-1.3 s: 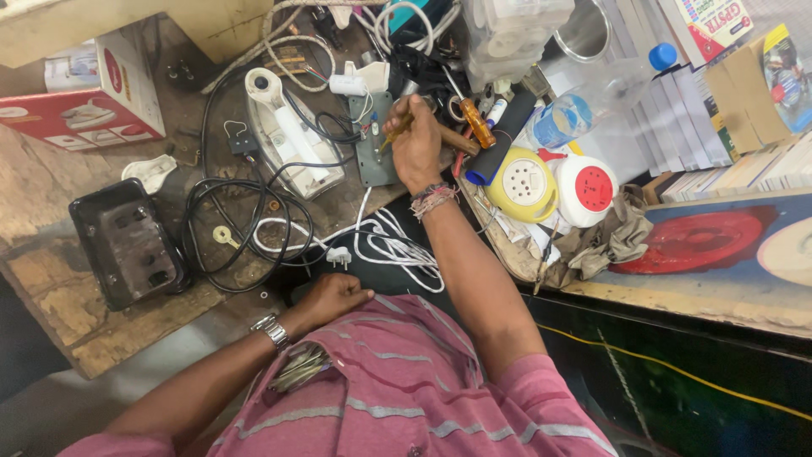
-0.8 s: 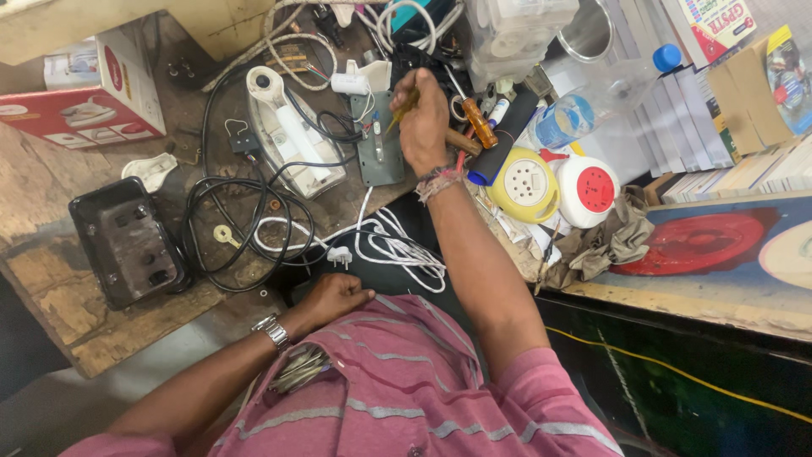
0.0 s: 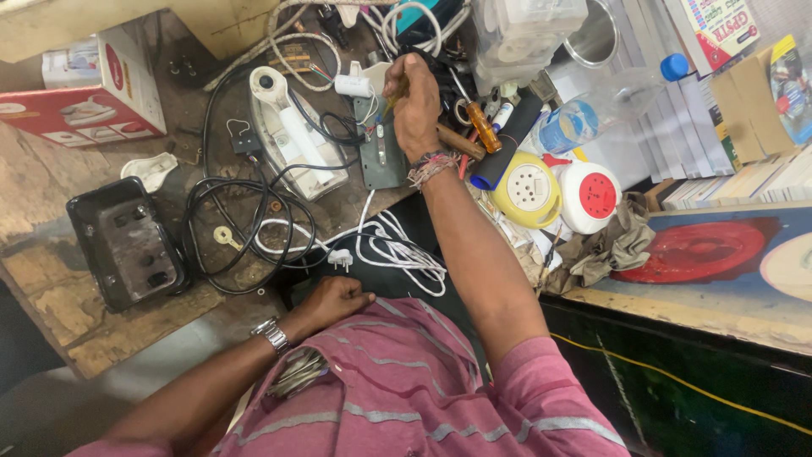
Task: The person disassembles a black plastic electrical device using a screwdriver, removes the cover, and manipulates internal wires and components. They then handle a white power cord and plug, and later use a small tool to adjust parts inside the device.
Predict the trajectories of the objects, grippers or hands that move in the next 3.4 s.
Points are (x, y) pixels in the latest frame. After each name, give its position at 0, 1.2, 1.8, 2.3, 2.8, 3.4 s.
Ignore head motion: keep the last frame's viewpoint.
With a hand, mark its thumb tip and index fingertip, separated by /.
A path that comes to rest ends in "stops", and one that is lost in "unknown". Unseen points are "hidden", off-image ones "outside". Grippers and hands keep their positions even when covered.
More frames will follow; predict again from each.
yellow-handled screwdriver: (393, 100) (379, 105) (387, 91) (385, 122) (347, 140) (344, 129)
black plug with black power cord: (246, 145) (246, 145) (250, 147) (276, 156) (309, 173) (312, 180)
left hand: (376, 298)/(350, 306) (370, 307)/(356, 305) (246, 129)/(233, 151) (268, 160)/(254, 148) (300, 179)/(290, 165) (303, 180)/(294, 166)
right hand: (413, 45)/(395, 65) (388, 52)/(377, 72) (376, 95)/(384, 82) (429, 75)/(410, 87) (385, 90)/(366, 102) (366, 73)/(350, 87)

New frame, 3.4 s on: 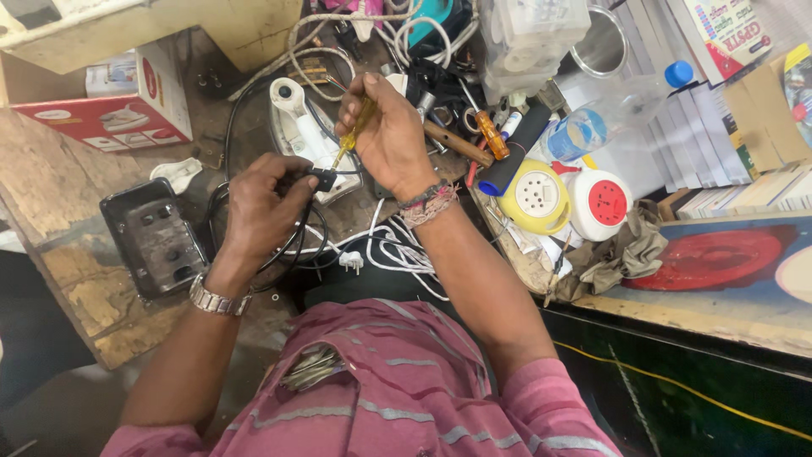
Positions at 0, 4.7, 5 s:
black plug with black power cord: (321, 179) (256, 154) (256, 154)
left hand: (314, 180)/(305, 167) (263, 89)/(249, 77) (244, 156)/(225, 153)
right hand: (374, 79)/(359, 93) (417, 183)/(434, 163) (417, 178)/(437, 150)

